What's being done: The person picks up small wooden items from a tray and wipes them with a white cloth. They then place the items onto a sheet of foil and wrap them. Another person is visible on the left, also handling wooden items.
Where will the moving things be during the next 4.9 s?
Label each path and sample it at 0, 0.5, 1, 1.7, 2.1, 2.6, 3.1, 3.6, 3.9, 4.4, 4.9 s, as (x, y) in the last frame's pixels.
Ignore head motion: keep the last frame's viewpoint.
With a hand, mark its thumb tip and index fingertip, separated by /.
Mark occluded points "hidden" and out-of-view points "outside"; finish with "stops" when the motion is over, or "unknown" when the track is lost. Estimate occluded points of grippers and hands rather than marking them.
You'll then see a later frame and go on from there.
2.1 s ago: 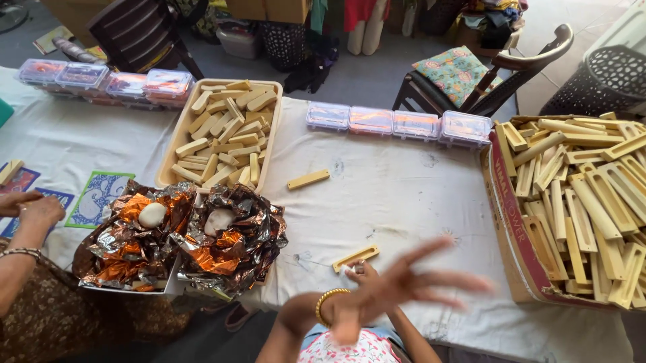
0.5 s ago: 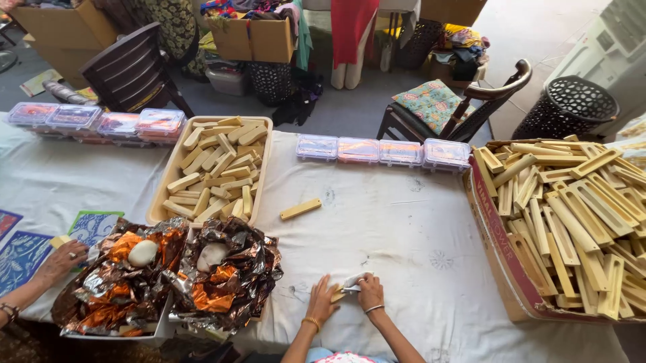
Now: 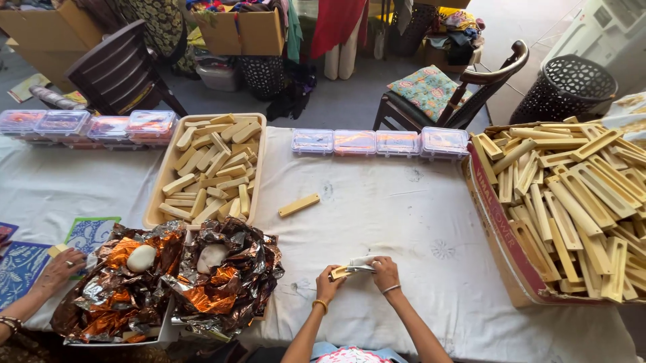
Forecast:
small white cloth: (361, 264) (343, 273) (334, 273) (352, 269) (356, 262) (355, 258) (352, 255) (358, 257) (357, 257) (355, 262) (352, 258)
left hand: (346, 278)/(341, 267) (343, 279)/(338, 267) (340, 277)/(334, 266) (342, 279)/(337, 265) (335, 271)/(334, 262) (332, 265)/(333, 261) (334, 265)/(335, 260) (340, 266)/(338, 259) (339, 264)/(338, 259) (340, 266)/(339, 260) (333, 262)/(339, 260)
right hand: (374, 270)/(368, 265) (351, 279)/(346, 273) (344, 277)/(337, 273) (361, 272)/(354, 267) (363, 269)/(360, 262) (359, 268)/(356, 259) (358, 267)/(353, 251) (354, 265)/(347, 262) (348, 269)/(348, 260) (363, 255)/(364, 252) (358, 263)/(352, 260)

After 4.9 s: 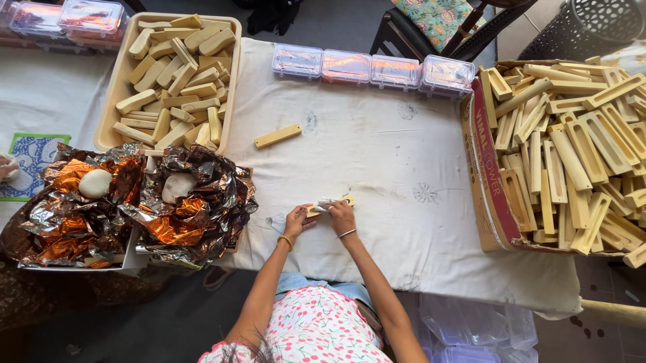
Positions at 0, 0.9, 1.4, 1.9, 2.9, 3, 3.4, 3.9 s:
small white cloth: (326, 204) (334, 203) (305, 215) (337, 201) (316, 216) (319, 214) (361, 195) (310, 214)
left hand: (307, 206)/(313, 204) (308, 207)/(314, 204) (305, 207)/(311, 204) (308, 206)/(315, 203) (312, 209)/(316, 213) (315, 210)/(318, 208) (323, 216)/(321, 206) (316, 217)/(317, 209)
right hand: (331, 210)/(326, 206) (339, 209)/(330, 205) (316, 222)/(305, 210) (338, 214)/(338, 193) (324, 233)/(311, 212) (328, 227)/(310, 210) (362, 213)/(362, 185) (309, 230)/(304, 211)

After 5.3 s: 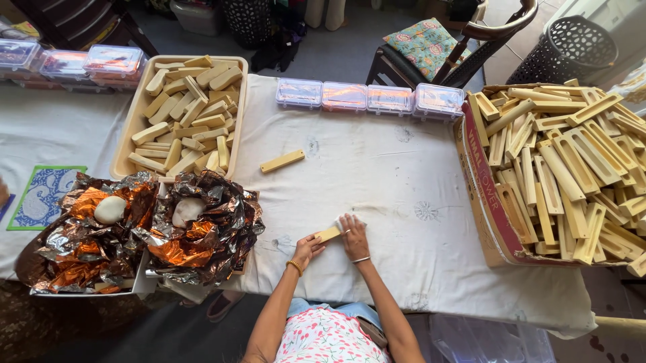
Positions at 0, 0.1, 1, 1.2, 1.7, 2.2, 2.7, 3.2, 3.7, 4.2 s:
small white cloth: (346, 222) (349, 221) (312, 237) (342, 222) (309, 240) (349, 215) (312, 237) (321, 227) (344, 221) (327, 230)
left hand: (320, 235)/(323, 231) (318, 236)/(323, 233) (305, 227)/(319, 234) (307, 230)/(320, 233) (295, 228)/(315, 232) (319, 237)/(320, 231) (318, 242)/(317, 229) (304, 228)/(311, 227) (318, 232)/(318, 229) (318, 230)/(316, 224)
right hand: (342, 231)/(341, 215) (342, 228)/(344, 212) (314, 249)/(305, 233) (340, 231)/(333, 218) (316, 249)/(304, 232) (351, 225)/(350, 211) (322, 244)/(310, 228) (322, 236)/(320, 217) (344, 228)/(339, 218) (330, 233)/(326, 224)

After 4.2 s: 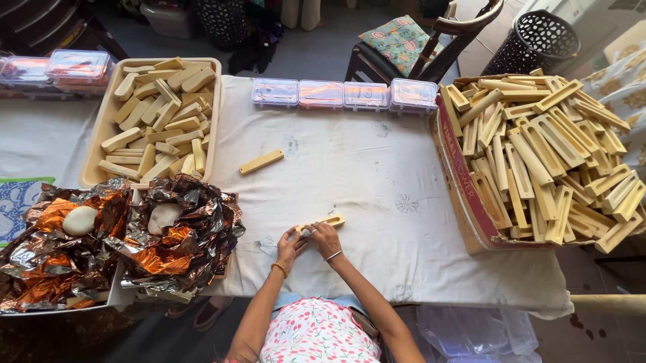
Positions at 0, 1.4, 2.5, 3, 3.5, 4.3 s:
small white cloth: (308, 231) (323, 231) (337, 209) (328, 213) (305, 232) (331, 214)
right hand: (311, 234)/(306, 225) (322, 231)/(317, 224) (338, 214)/(330, 204) (322, 228)/(315, 209) (303, 242)/(303, 223) (317, 229)/(330, 202)

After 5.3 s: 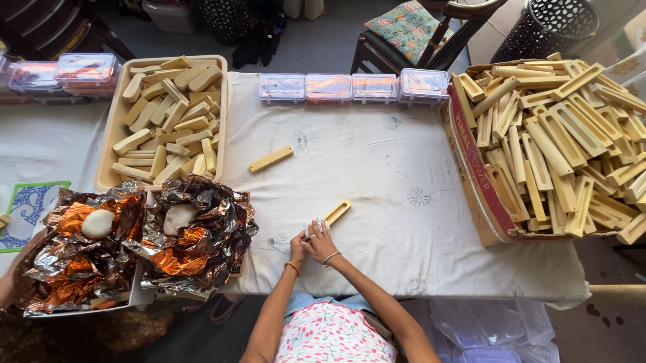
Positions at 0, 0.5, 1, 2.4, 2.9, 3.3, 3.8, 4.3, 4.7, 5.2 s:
small white cloth: (314, 228) (336, 210) (310, 227) (316, 219) (347, 213) (308, 224) (342, 211) (332, 217) (322, 219) (342, 210)
left hand: (312, 232)/(315, 224) (316, 233)/(314, 222) (308, 229)/(308, 221) (313, 229)/(311, 222) (305, 226)/(305, 218) (302, 222)/(305, 224) (309, 228)/(309, 223) (304, 228)/(308, 222) (311, 232)/(310, 222) (313, 234)/(310, 222)
right hand: (302, 242)/(310, 222) (332, 222)/(331, 205) (310, 228)/(305, 221) (313, 226)/(310, 215) (348, 209)/(347, 203) (307, 232)/(307, 215) (334, 218)/(344, 202) (328, 224)/(327, 206) (317, 222)/(324, 206) (338, 215)/(337, 203)

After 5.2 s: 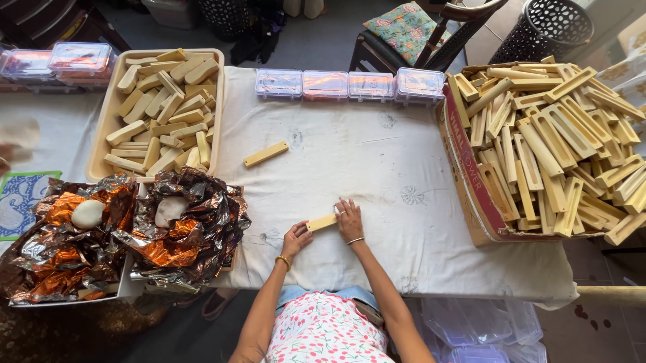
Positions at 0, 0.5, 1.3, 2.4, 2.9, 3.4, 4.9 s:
slotted wooden holder: (326, 221) (333, 224) (332, 224) (325, 236) (326, 222) (331, 223) (338, 222)
small white cloth: (340, 209) (320, 225) (310, 229) (340, 212) (341, 206) (346, 201) (340, 230)
left hand: (311, 232)/(308, 220) (312, 234)/(305, 225) (312, 236)/(305, 225) (316, 235)/(323, 236) (327, 232)/(321, 221) (323, 225)/(332, 229) (332, 229)/(336, 237)
right hand: (336, 214)/(335, 202) (318, 227)/(313, 217) (310, 236)/(307, 224) (344, 203)/(341, 205) (338, 199)/(337, 205) (362, 193)/(339, 193) (339, 204)/(335, 213)

